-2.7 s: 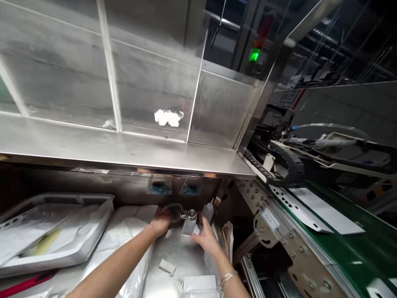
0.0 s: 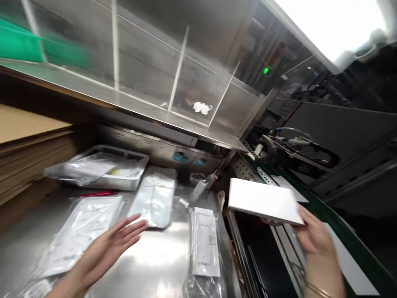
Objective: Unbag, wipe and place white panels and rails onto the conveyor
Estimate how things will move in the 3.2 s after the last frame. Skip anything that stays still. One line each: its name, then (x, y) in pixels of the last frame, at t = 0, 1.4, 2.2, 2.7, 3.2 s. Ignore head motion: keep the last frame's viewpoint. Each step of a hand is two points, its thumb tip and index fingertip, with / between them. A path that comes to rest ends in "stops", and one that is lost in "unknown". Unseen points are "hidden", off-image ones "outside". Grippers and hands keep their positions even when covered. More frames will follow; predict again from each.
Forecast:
white rectangular panel: (264, 200) (152, 228) (162, 228) (162, 225) (163, 222)
left hand: (124, 222)/(137, 217) (139, 211)/(161, 209) (150, 208)/(163, 206) unknown
right hand: (295, 211)/(291, 203) (182, 215)/(180, 214) (180, 224)/(167, 230) unknown

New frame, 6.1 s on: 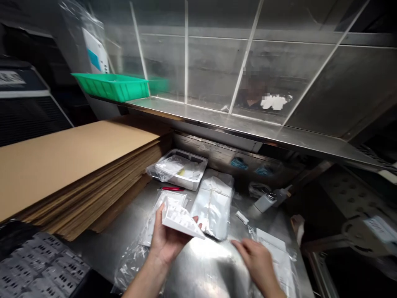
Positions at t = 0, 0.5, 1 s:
white rectangular panel: (180, 220) (190, 229) (199, 237)
right hand: (236, 245)/(237, 250) (215, 228)/(214, 227) (227, 198)/(223, 205)

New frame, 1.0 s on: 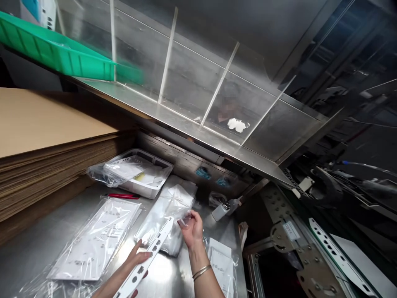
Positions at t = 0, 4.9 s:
white rectangular panel: (148, 258) (97, 239)
left hand: (147, 251)/(145, 240) (153, 229)/(180, 238)
right hand: (188, 210)/(183, 217) (199, 286)/(191, 262)

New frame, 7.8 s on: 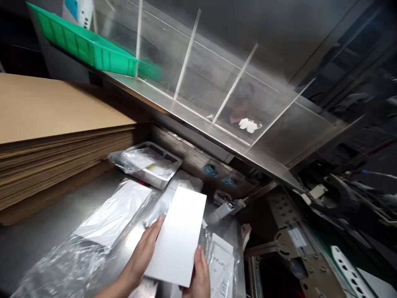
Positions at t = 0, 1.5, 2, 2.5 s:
white rectangular panel: (178, 236) (169, 242) (164, 248) (161, 246)
left hand: (168, 225)/(173, 218) (160, 287)/(159, 225) (161, 280)/(157, 224) (149, 278)/(148, 222)

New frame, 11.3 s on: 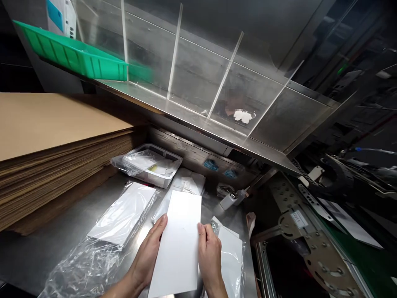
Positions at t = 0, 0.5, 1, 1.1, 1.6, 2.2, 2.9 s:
white rectangular panel: (179, 243) (175, 237) (176, 230) (176, 229) (172, 233) (171, 234) (171, 237)
left hand: (169, 218)/(174, 213) (167, 212)/(184, 217) (166, 210)/(179, 212) (165, 211)/(178, 212) (163, 212)/(177, 214) (162, 214)/(170, 209) (162, 216)/(174, 215)

